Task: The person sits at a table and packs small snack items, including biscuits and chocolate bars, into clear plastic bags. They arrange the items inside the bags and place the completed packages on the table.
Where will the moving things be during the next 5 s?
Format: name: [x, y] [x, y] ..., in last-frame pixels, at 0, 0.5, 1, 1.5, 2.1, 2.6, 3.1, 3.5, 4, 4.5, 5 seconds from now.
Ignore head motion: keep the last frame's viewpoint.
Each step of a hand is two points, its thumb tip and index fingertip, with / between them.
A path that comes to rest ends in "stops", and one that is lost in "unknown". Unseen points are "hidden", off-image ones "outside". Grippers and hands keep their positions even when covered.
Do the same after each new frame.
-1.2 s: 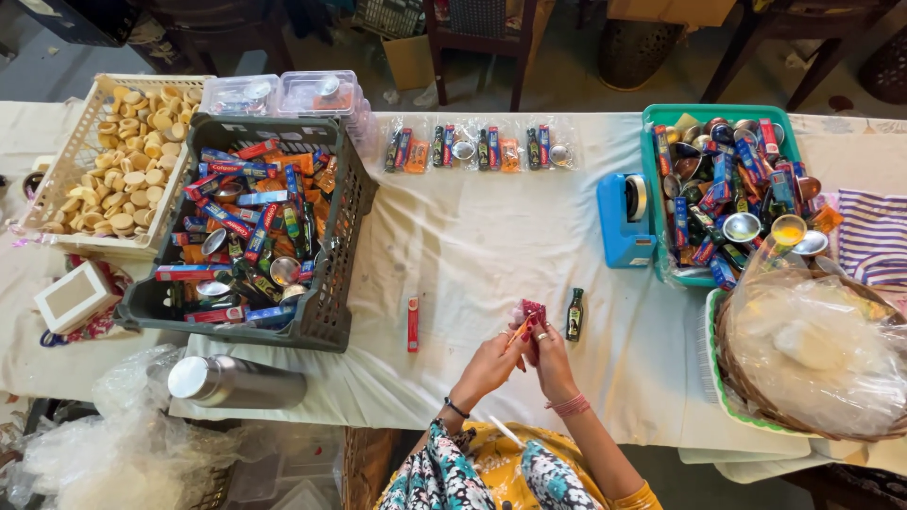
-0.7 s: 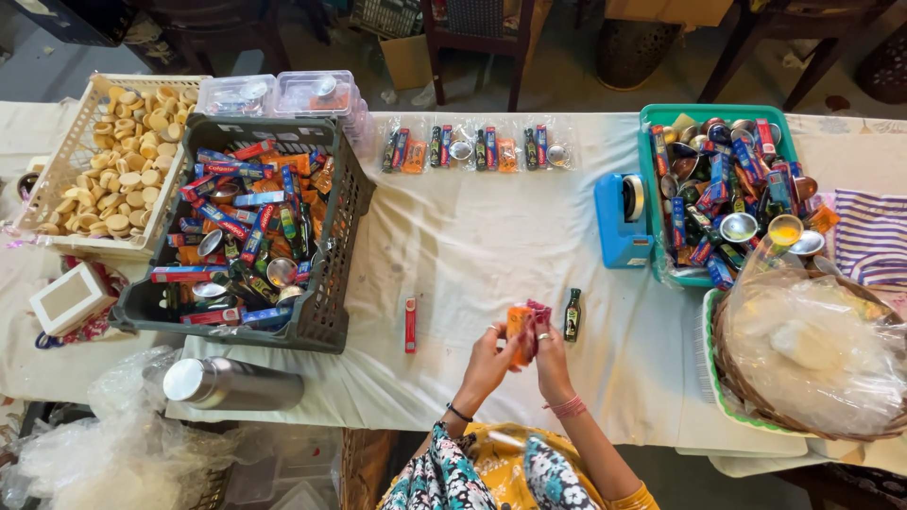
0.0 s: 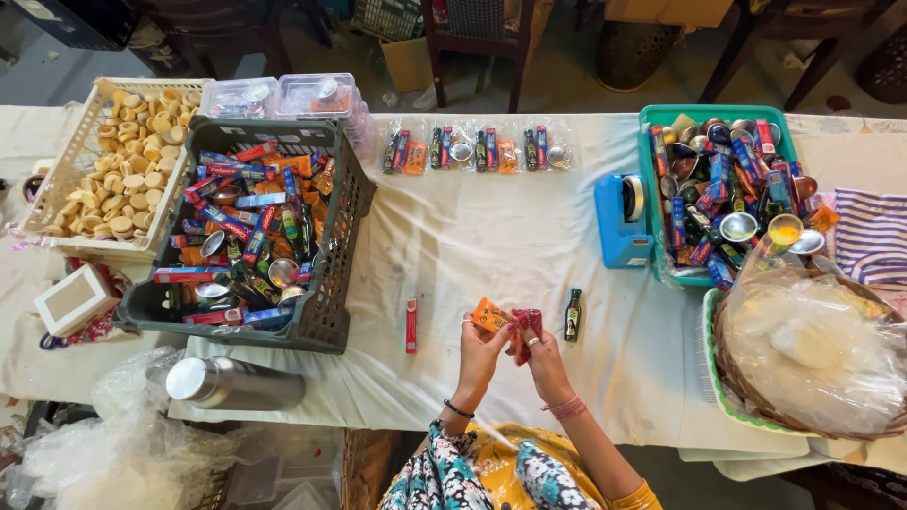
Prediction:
small orange packet: [490, 317] [493, 321] [515, 347] [530, 334] [552, 317] stops
red and blue toothpaste box: [411, 324] [411, 324] [411, 324] [418, 313] [491, 307] [492, 319] [499, 338] [509, 328] [528, 348] [533, 355] [524, 337]
red patterned cloth: [526, 330] [545, 327] [552, 327] [553, 319] [495, 322] [492, 328] [502, 314] [511, 307] [536, 327] [544, 338] [537, 344]
left hand: [509, 323]/[494, 314] [499, 321]/[487, 306] [521, 339]/[506, 327] [444, 321]/[418, 294] [490, 319]/[483, 292] [481, 319]/[490, 298] [485, 322]/[503, 326] [493, 324]/[501, 320] [534, 355]/[523, 331] [515, 348]/[516, 362] [508, 335]/[517, 345]
right hand: [524, 326]/[511, 331] [558, 314]/[542, 313] [564, 319]/[550, 318] [555, 326]/[555, 311] [505, 329]/[508, 303] [502, 336]/[495, 311] [506, 339]/[501, 320] [511, 330]/[511, 310] [548, 320]/[537, 309] [564, 323]/[539, 319] [537, 331]/[516, 327]

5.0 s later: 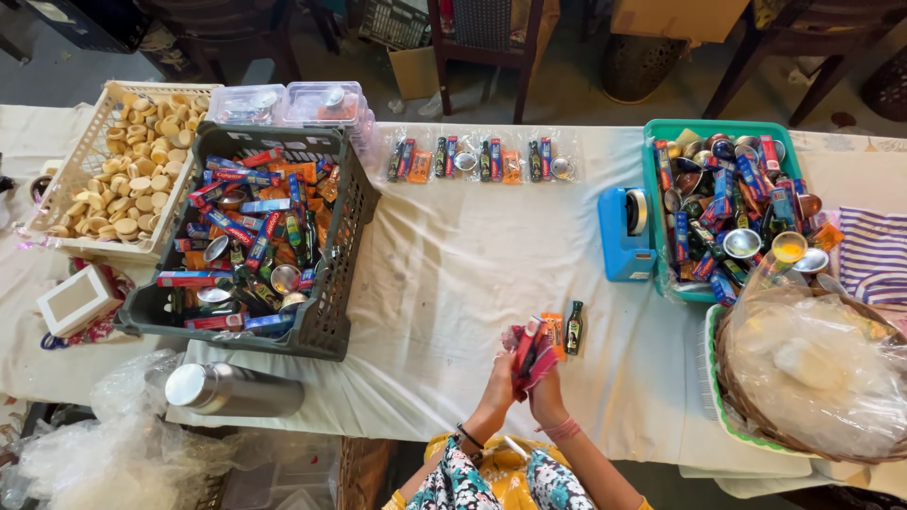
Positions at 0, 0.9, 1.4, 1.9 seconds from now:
red and blue toothpaste box: [526, 350] [530, 369] [530, 356] [518, 323]
red patterned cloth: [539, 357] [538, 340] [534, 340] [513, 357]
left hand: [509, 347]/[519, 358] [514, 360]/[522, 389] [525, 370]/[528, 394] [505, 348]/[508, 388]
right hand: [539, 344]/[518, 340] [549, 332]/[531, 329] [549, 337]/[528, 334] [520, 354]/[502, 352]

